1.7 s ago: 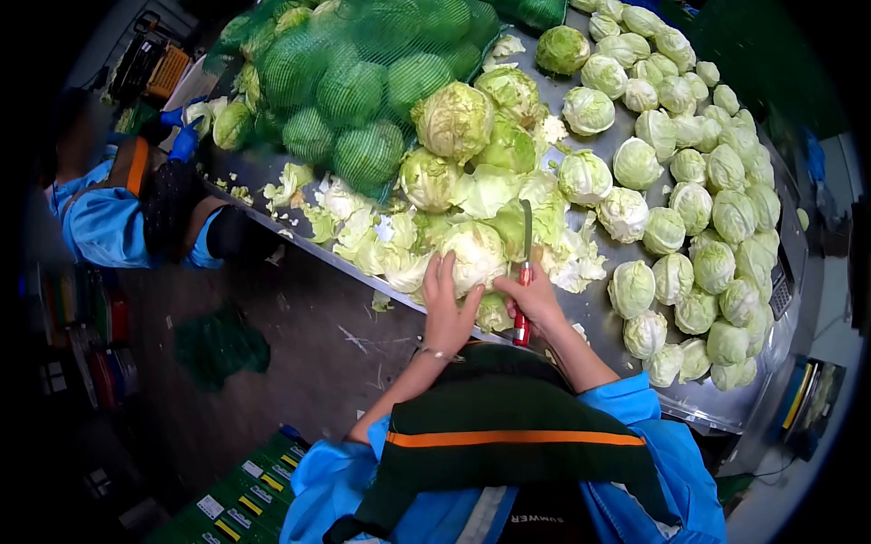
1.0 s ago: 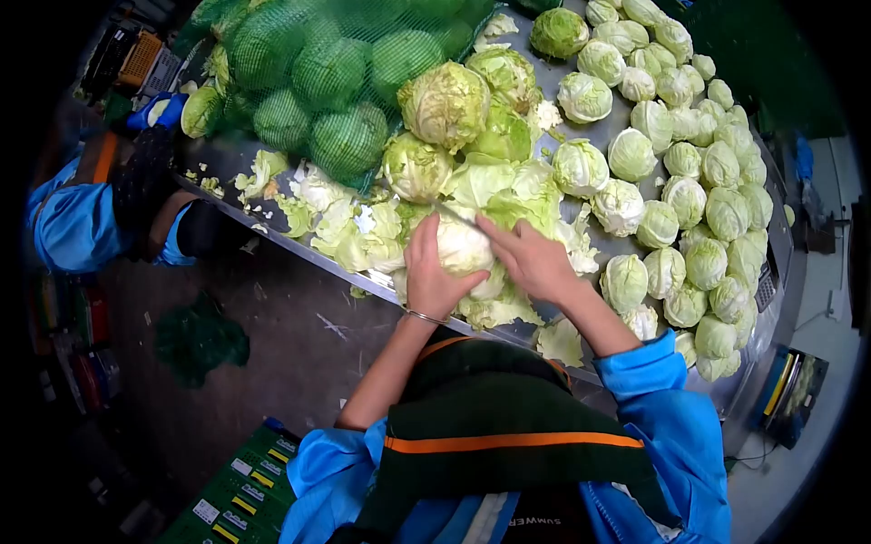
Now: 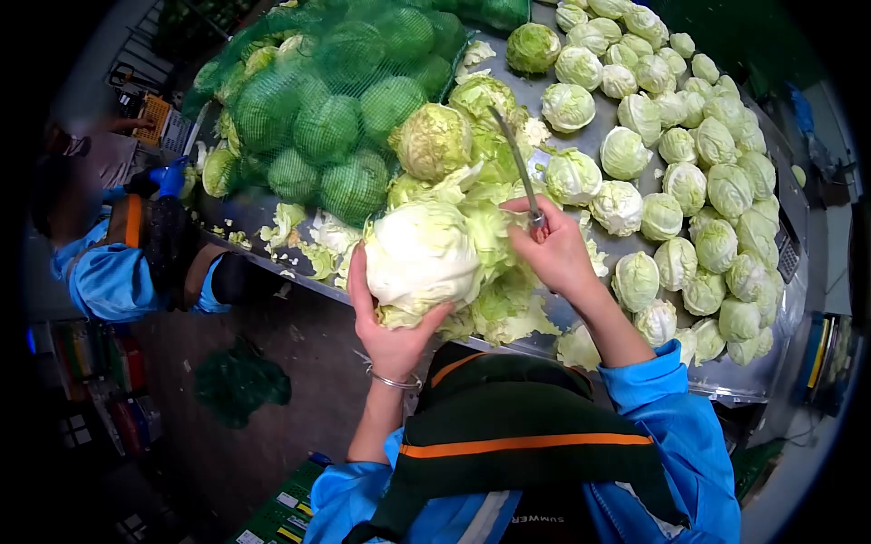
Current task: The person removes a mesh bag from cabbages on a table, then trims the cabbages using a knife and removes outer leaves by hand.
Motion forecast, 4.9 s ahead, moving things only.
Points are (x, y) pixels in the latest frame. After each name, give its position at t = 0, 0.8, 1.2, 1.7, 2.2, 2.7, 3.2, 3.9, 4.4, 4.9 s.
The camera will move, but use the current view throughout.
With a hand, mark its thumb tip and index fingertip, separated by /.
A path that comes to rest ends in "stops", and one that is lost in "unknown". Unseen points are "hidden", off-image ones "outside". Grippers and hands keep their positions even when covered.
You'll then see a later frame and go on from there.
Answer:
curved knife with red handle: (531, 204) (591, 197) (542, 274) (513, 259) (534, 205) (550, 222) (541, 216) (553, 225) (502, 270) (516, 227)
large pale cabbage: (421, 258) (462, 275) (470, 273) (496, 261) (489, 276) (464, 249) (467, 261) (452, 260) (470, 279) (476, 282)
left hand: (442, 300)/(364, 246) (440, 327)/(419, 203) (489, 303)/(433, 258) (520, 290)/(473, 243) (501, 308)/(458, 251) (491, 288)/(424, 235) (491, 300)/(424, 248) (480, 289)/(403, 243) (491, 309)/(447, 255) (494, 306)/(453, 260)
right hand: (512, 234)/(505, 211) (552, 211)/(547, 190) (535, 289)/(536, 264) (546, 281)/(528, 255) (523, 221)/(528, 216) (522, 253)/(523, 225) (531, 254)/(535, 224) (511, 248)/(523, 242) (526, 297)/(516, 269) (523, 264)/(520, 234)

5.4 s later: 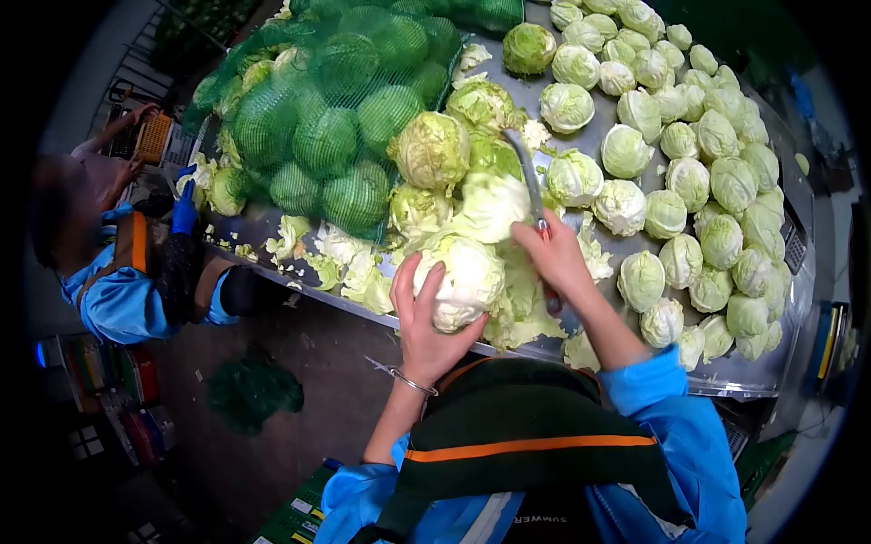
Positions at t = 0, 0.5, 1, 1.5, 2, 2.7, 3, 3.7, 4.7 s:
curved knife with red handle: (539, 218) (531, 227) (528, 235) (467, 270) (544, 193) (496, 186) (594, 159) (488, 222) (594, 308)
large pale cabbage: (459, 282) (446, 270) (418, 263) (382, 255) (391, 267) (424, 244) (413, 248) (409, 242) (565, 199)
left hand: (478, 317)/(442, 266) (480, 305)/(394, 256) (449, 300)/(334, 256) (394, 297)/(320, 253) (390, 321)/(328, 252) (340, 256)/(418, 214) (339, 261)/(414, 219) (336, 262)/(391, 211) (407, 278)/(395, 241)
right hand: (507, 239)/(522, 222) (511, 279)/(531, 211) (495, 268)/(498, 240) (423, 284)/(434, 223) (492, 238)/(500, 218) (478, 207)/(466, 183) (533, 225)/(517, 191) (462, 276)/(461, 234) (631, 202)/(553, 190)

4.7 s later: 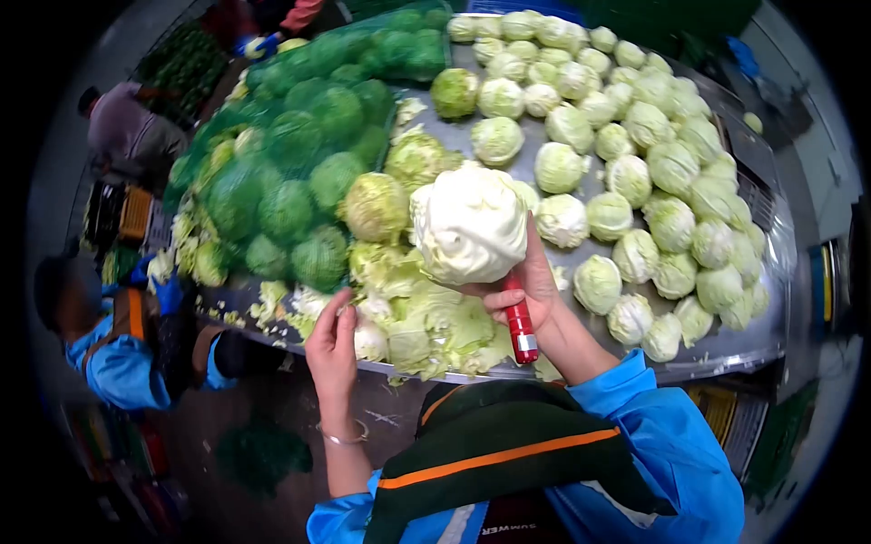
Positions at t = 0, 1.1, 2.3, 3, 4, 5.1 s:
curved knife with red handle: (519, 316) (596, 317) (486, 309) (511, 279) (458, 262) (405, 296)
large pale cabbage: (471, 226) (540, 316) hidden (433, 322) (378, 332) (370, 349)
left hand: (356, 317)/(342, 288) (578, 372)/(532, 273) unknown
right hand: (531, 213)/(460, 221) (602, 284)/(570, 303) (501, 324)/(501, 303) (493, 291)/(495, 279) (423, 336)/(408, 276) (410, 370)/(385, 315)

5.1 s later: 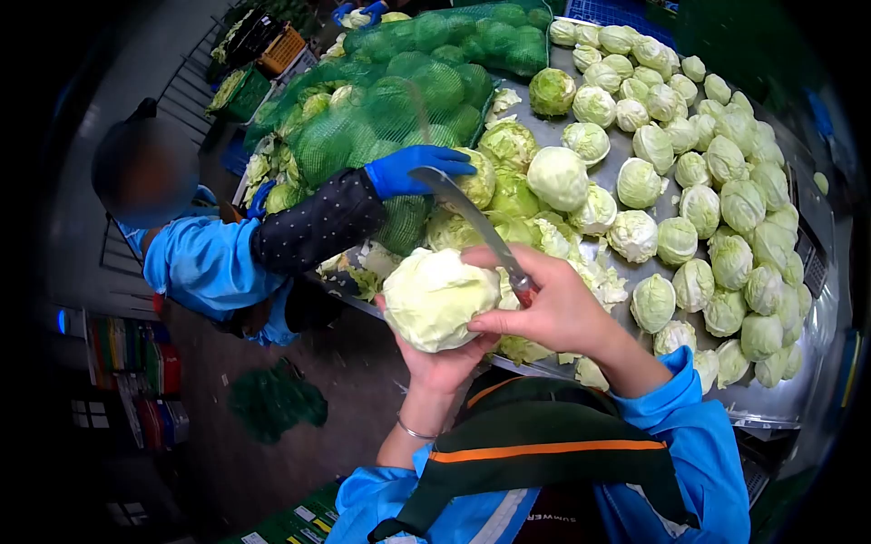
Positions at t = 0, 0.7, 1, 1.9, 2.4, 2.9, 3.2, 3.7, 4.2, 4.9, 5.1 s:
curved knife with red handle: (497, 245) (684, 314) (736, 426) (733, 370) (623, 275) (533, 232) (546, 272) (582, 299) (532, 317) (552, 290) (539, 290)
large pale cabbage: (440, 299) (630, 316) (752, 393) stops
cabbage with yellowish outer leaves: (467, 180) (467, 180) (467, 180) (467, 180) (467, 180) (472, 190) (480, 222) (497, 283) (488, 296) (489, 296) (501, 298)
smooth light green cabbage: (558, 178) (558, 178) (564, 165) (676, 163) (682, 169) stops
left hand: (377, 299)/(441, 261) (622, 341)/(601, 283) (565, 199)/(587, 151) (687, 188)/(677, 136) (483, 238)/(454, 210) (442, 186)/(382, 146) (475, 257)/(434, 210) (506, 303)/(478, 251) (501, 318)/(474, 267) (491, 319)/(472, 262) (502, 318)/(492, 263)
right hand: (483, 317)/(474, 258) (679, 337)/(660, 286) (763, 413)/(755, 399) (716, 387)/(712, 394) (605, 302)/(601, 295) (516, 229)/(508, 227) (529, 265)/(526, 259) (558, 306)/(565, 296) (533, 330)/(533, 305) (538, 312)/(541, 306) (537, 313)/(539, 300)

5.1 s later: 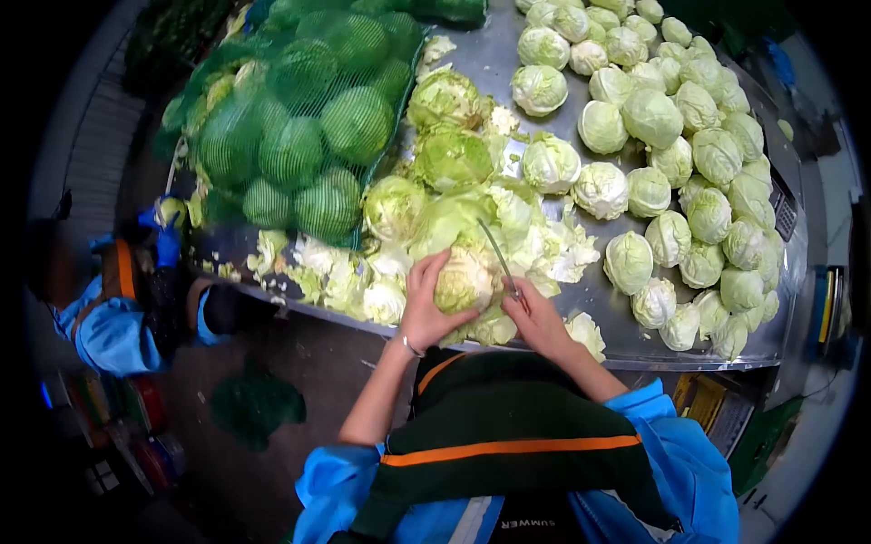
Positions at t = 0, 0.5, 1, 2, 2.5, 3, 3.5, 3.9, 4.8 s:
curved knife with red handle: (506, 272) (490, 291) (501, 292) (495, 263) (492, 267) (524, 224) (522, 231) (520, 236) (520, 270)
cabbage with yellowish outer leaves: (463, 282) (460, 276) (451, 273) (455, 285) (453, 283) (453, 280) (460, 266) (431, 271) (467, 281)
left hand: (469, 308)/(447, 249) (474, 303)/(440, 255) (472, 297)/(429, 251) (395, 288)/(380, 260) (464, 313)/(426, 261) (448, 314)/(450, 263) (475, 291)/(432, 247) (438, 304)/(395, 257) (432, 268)/(413, 240)
right hand: (508, 300)/(507, 283) (498, 315)/(503, 299) (501, 306)/(509, 296) (482, 296)/(489, 270) (485, 278)/(489, 273) (505, 232)/(510, 199) (502, 269)/(501, 237) (502, 239)/(506, 220) (503, 263)/(503, 238)

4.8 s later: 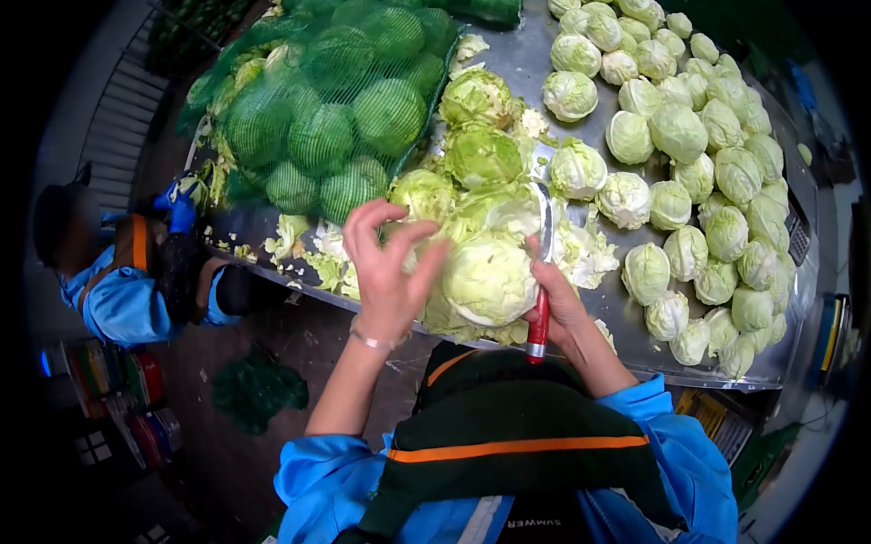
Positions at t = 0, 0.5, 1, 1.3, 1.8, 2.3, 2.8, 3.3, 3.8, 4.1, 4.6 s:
curved knife with red handle: (544, 272) (549, 276) (551, 265) (497, 267) (547, 241) (532, 269) (517, 258) (505, 250) (529, 272) (536, 287) (553, 258)
cabbage with yellowish outer leaves: (490, 279) (496, 297) (472, 280) (478, 274) (459, 284) (482, 307) (471, 282) (468, 282) (476, 287) (490, 313) (492, 268)
left hand: (463, 261)/(448, 232) (420, 237)/(414, 217) (489, 309)/(461, 250) (497, 297)/(462, 249) (485, 327)/(413, 270) (410, 264)/(372, 198) (492, 309)/(443, 257) (490, 310)/(443, 258) (497, 345)/(444, 258) (484, 345)/(489, 272) (437, 271)/(434, 239)
right hand: (530, 263)/(529, 239) (540, 276)/(530, 246) (534, 271)/(538, 246) (514, 289)/(512, 259) (527, 234)/(518, 226) (517, 317)/(493, 260) (525, 298)/(523, 264) (505, 266)/(505, 239) (513, 291)/(500, 243) (520, 315)/(506, 260) (517, 305)/(522, 232)

